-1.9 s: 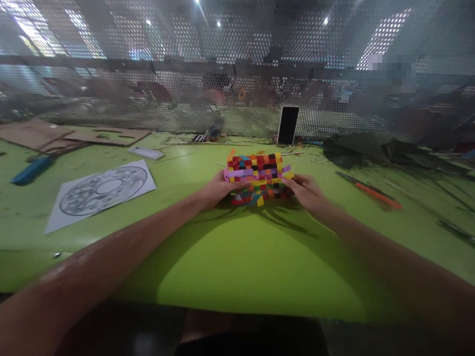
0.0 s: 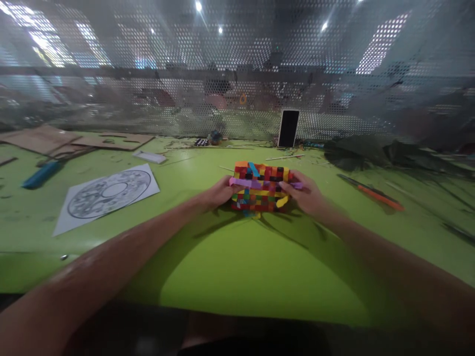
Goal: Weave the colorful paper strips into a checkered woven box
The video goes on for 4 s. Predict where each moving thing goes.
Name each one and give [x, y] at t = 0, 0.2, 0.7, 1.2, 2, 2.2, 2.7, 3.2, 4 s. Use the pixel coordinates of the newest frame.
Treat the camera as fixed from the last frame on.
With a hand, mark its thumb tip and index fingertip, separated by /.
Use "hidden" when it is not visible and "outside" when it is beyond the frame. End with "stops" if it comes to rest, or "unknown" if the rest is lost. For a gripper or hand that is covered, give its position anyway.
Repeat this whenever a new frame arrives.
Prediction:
colorful woven paper square: [260, 187] [260, 187] [260, 203] [261, 209] [269, 190] [270, 189] [270, 187] [269, 186] [266, 188]
right hand: [278, 182]/[279, 177] [277, 184]/[279, 174] [281, 177]/[281, 186] [270, 194]/[275, 201] [273, 191]/[278, 189] [275, 188]/[279, 185] [279, 186]/[285, 187] [277, 184]/[281, 184] [276, 187]/[278, 186]

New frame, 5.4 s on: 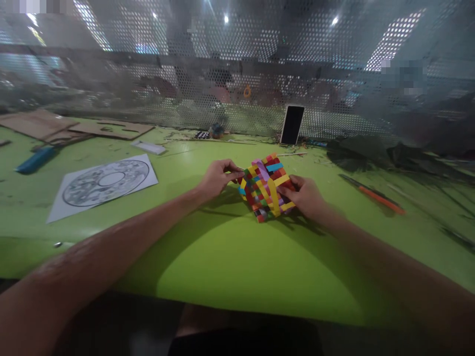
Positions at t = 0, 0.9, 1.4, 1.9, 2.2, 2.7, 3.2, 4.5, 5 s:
colorful woven paper square: [266, 188] [277, 161] [274, 166] [274, 169] [272, 194] [271, 202] [268, 191] [258, 205] [261, 191]
left hand: [249, 174]/[239, 174] [256, 186]/[247, 191] [253, 186]/[251, 186] [256, 192]/[253, 185] [252, 183]/[249, 176] [254, 178]/[248, 180] [248, 171]/[242, 173] [254, 175]/[248, 181] [255, 182]/[247, 169]
right hand: [274, 187]/[277, 188] [283, 176]/[282, 170] [277, 184]/[280, 180] [275, 187]/[276, 182] [276, 192]/[271, 185] [276, 189]/[270, 186] [288, 172]/[283, 169] [274, 191]/[271, 179] [280, 182]/[281, 171]

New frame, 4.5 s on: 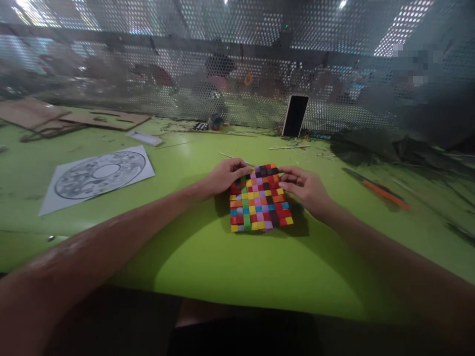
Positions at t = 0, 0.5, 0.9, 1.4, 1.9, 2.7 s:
colorful woven paper square: [260, 199] [263, 185] [267, 188] [265, 189] [268, 189] [262, 189]
left hand: [256, 169]/[250, 174] [257, 175]/[248, 162] [262, 180]/[254, 160] [259, 180]/[253, 159] [263, 181]/[256, 158] [257, 180]/[253, 161]
right hand: [277, 185]/[274, 173] [283, 175]/[284, 164] [277, 176]/[276, 169] [276, 176]/[271, 172] [276, 178]/[275, 170] [277, 181]/[272, 169]

